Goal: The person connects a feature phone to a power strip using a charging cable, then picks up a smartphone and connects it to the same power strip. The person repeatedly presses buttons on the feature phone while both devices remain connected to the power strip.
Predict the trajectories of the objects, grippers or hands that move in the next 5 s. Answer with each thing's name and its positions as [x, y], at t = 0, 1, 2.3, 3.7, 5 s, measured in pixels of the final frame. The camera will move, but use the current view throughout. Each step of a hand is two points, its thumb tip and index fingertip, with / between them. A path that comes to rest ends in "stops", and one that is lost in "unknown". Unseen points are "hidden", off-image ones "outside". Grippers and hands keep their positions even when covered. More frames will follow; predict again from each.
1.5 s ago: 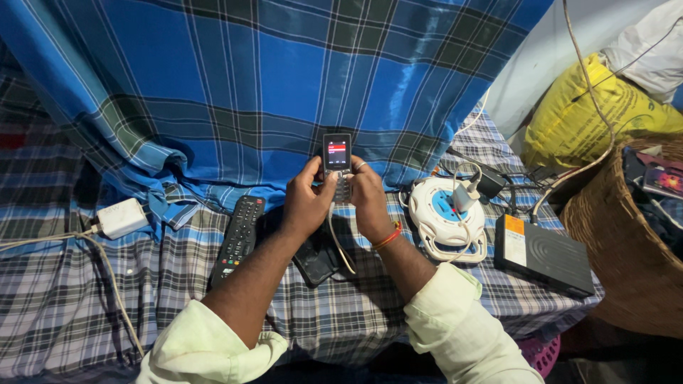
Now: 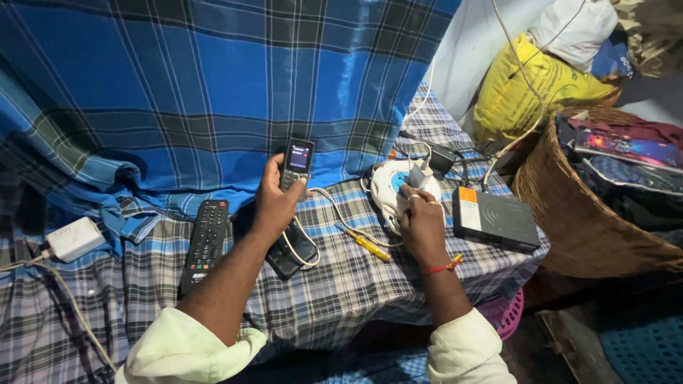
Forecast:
right hand: [410, 211]/[403, 186] [398, 214]/[399, 185] [395, 215]/[398, 191] [392, 213]/[403, 181] [388, 212]/[397, 181]

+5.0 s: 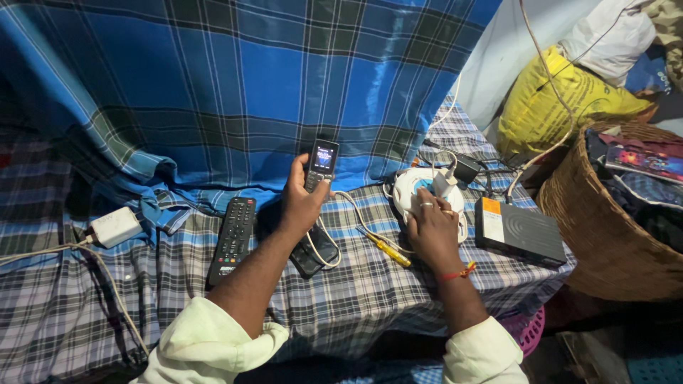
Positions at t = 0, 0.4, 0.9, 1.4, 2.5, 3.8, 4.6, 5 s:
black feature phone: [321, 169] [320, 169] [321, 168] [323, 169] [330, 177] stops
left hand: [328, 179]/[318, 157] [327, 179]/[317, 157] [327, 181]/[316, 156] [328, 182]/[318, 157] [335, 188]/[328, 166] [340, 192]/[326, 162] stops
right hand: [409, 218]/[421, 188] [411, 219]/[419, 192] [413, 218]/[414, 196] [414, 218]/[413, 199] [367, 167]/[361, 166] [352, 176]/[348, 169] stops

